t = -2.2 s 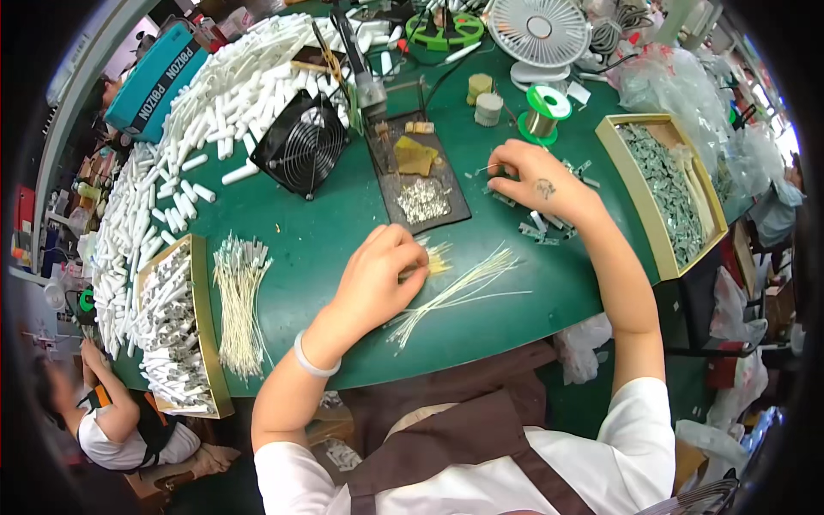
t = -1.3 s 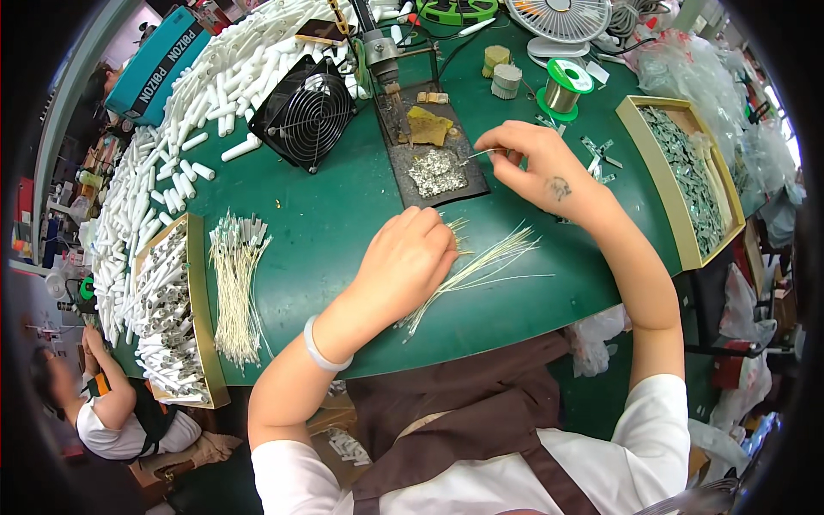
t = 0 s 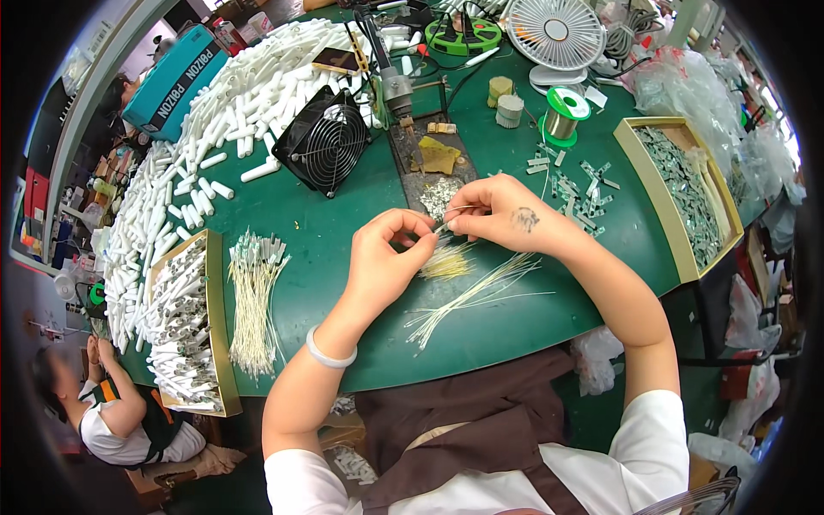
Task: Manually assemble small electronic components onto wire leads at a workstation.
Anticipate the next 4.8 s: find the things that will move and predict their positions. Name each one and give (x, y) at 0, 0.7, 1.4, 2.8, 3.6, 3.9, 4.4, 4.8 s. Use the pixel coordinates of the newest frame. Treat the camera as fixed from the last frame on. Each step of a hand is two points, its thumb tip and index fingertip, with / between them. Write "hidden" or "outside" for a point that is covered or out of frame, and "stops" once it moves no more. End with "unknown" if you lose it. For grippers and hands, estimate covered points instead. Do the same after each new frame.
small green circuit board: (440, 230) (442, 236) (441, 234) (408, 206) (408, 205) (413, 199) (423, 180) (423, 176)
solder wire strand: (461, 210) (451, 219) (446, 217) (459, 150) (459, 153) (456, 132) (442, 177) (437, 177)
left hand: (431, 237)/(427, 235) (436, 246)/(431, 245) (434, 242)/(429, 242) (399, 218)/(394, 222) (400, 218)/(395, 222) (403, 212)/(400, 216) (415, 190)/(411, 193) (416, 189)/(413, 191)
right hand: (455, 225)/(453, 221) (447, 227)/(440, 230) (447, 224)/(439, 226) (457, 169)/(451, 160) (463, 169)/(456, 153) (461, 137)/(468, 122) (452, 183)/(462, 181) (449, 181)/(460, 182)

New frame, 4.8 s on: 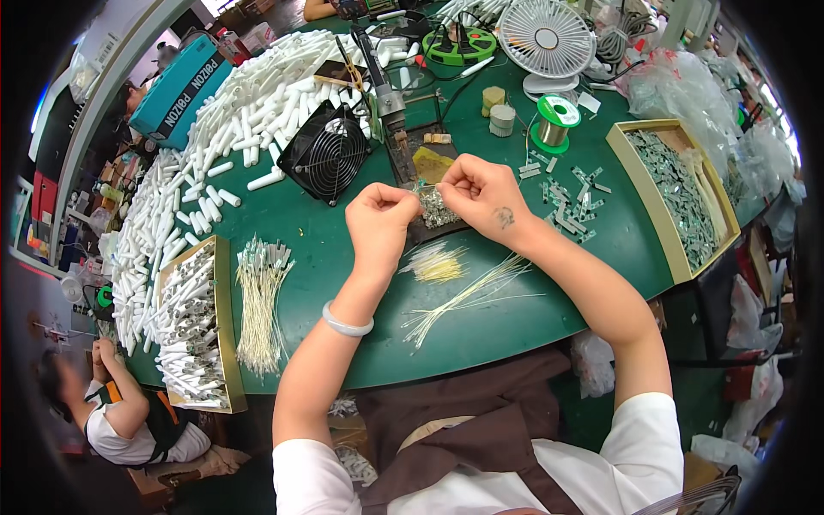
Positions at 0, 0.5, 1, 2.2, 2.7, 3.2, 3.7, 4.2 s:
small green circuit board: (418, 185) (419, 184) (411, 189) (408, 219) (406, 222) (412, 262) (419, 309) (376, 318)
long white wire lead: hidden hidden hidden hidden hidden hidden (435, 294) (423, 278)
solder wire strand: (431, 185) (430, 186) (436, 190) hidden (525, 216) (542, 208) (540, 207) (475, 226)
left hand: (412, 197)/(409, 199) (413, 195)/(408, 197) (405, 201)/(402, 203) (403, 230)/(404, 223) (403, 231)/(403, 226) (401, 268)/(402, 265) (409, 312)/(412, 303) (358, 317)/(364, 313)

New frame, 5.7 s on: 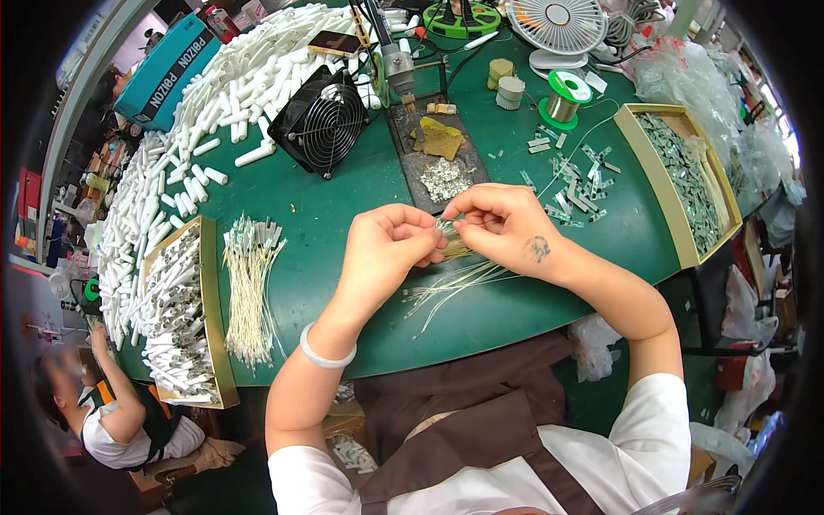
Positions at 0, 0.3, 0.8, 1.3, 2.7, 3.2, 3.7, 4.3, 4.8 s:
small green circuit board: (444, 227) (443, 227) (444, 223) (446, 227) (448, 233) (448, 235) (444, 225) (444, 224) (438, 209)
long white wire lead: (390, 296) (390, 296) (392, 292) (390, 298) (388, 311) (389, 314) (384, 312) (387, 313) (388, 298)
left hand: (436, 230)/(434, 226) (435, 229)/(435, 228) (434, 221)/(435, 222) (436, 224)/(437, 224) (445, 239)/(439, 239) (444, 240)/(440, 238) (440, 232)/(437, 230) (439, 230)/(437, 231) (433, 214)/(433, 214)
right hand: (465, 229)/(454, 216) (466, 229)/(448, 216) (470, 224)/(453, 212) (463, 225)/(450, 219) (460, 238)/(463, 226) (459, 237)/(460, 226) (453, 224)/(459, 227) (451, 223)/(457, 226) (453, 184)/(457, 183)

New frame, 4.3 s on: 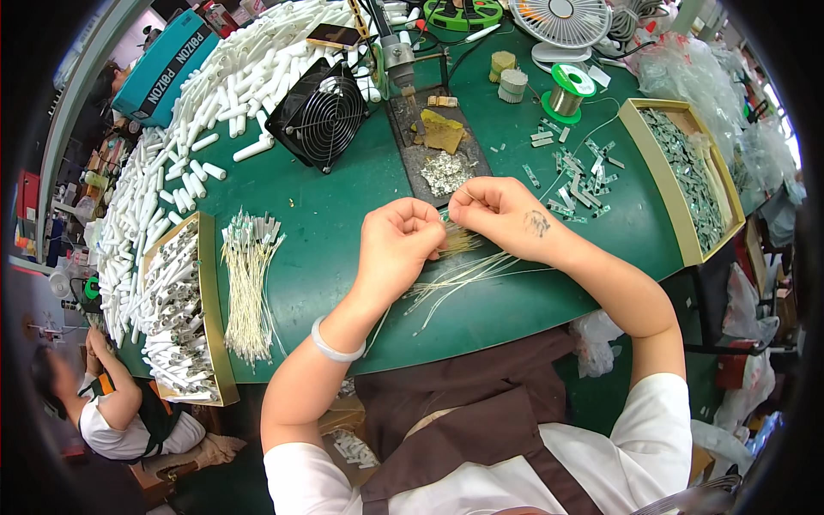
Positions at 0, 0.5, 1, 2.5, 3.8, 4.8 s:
small green circuit board: (445, 219) (439, 204) (432, 169) (426, 157) (425, 151) (411, 184)
long white wire lead: (388, 309) (388, 294) (387, 263) (387, 258) (391, 256) (365, 283)
solder wire strand: (560, 174) (568, 155) (446, 157) (442, 153) (437, 154) (533, 162)
left hand: (440, 225)/(438, 226) (434, 208)/(434, 208) (429, 173)/(429, 174) (424, 161)/(423, 159) (420, 154)/(420, 154) (407, 190)/(409, 195)
right hand: (453, 218)/(459, 220) (454, 178)/(458, 177) (460, 157)/(465, 155) (456, 158)/(464, 154) (451, 160)/(457, 156) (450, 229)/(450, 223)

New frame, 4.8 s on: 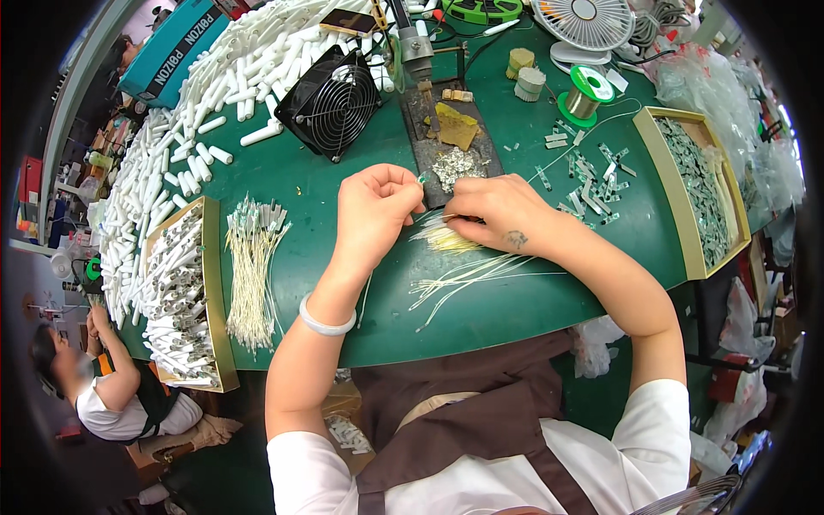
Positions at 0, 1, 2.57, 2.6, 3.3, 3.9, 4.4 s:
small green circuit board: (422, 179) (449, 205) (436, 147) (437, 148) (436, 148) (412, 168) hidden
long white wire lead: (371, 277) (390, 273) (390, 255) (390, 255) (389, 259) (376, 278) (249, 368)
solder wire strand: (547, 165) (553, 158) (450, 149) (450, 149) (449, 149) (535, 90) (538, 131)
left hand: (418, 186)/(419, 190) (443, 205)/(440, 209) (432, 150)/(435, 153) (431, 150)/(434, 151) (431, 149)/(431, 150) (407, 172)/(409, 177) (212, 289)/(216, 294)
right hand: (459, 227)/(460, 220) (464, 207)/(466, 199) (469, 159)/(471, 151) (468, 158)/(471, 150) (465, 156)/(467, 149) (542, 115)/(540, 115) (545, 155)/(555, 149)

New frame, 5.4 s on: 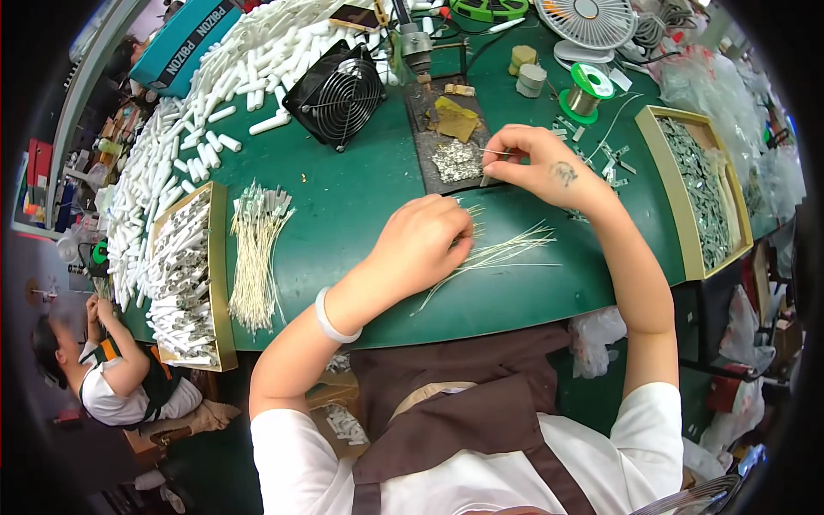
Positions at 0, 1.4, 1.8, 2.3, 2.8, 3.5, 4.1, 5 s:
small green circuit board: (484, 179) (463, 198) (464, 206) (459, 200) (459, 197) (452, 183) (440, 142) hidden
solder wire strand: (500, 153) (481, 176) (476, 182) (470, 177) (470, 174) (461, 159) (454, 143) (449, 139)
left hand: (465, 241)/(461, 236) (449, 203)/(445, 200) (457, 215)/(452, 212) (451, 205)/(446, 204) (452, 203)/(446, 204) (447, 192)/(441, 193) (433, 152)/(428, 154) unknown
right hand: (490, 166)/(493, 164) (478, 195)/(471, 189) (472, 202)/(472, 198) (465, 191)/(459, 190) (465, 187)/(459, 187) (465, 171)/(459, 169) (466, 151)/(474, 149) (461, 146)/(468, 142)

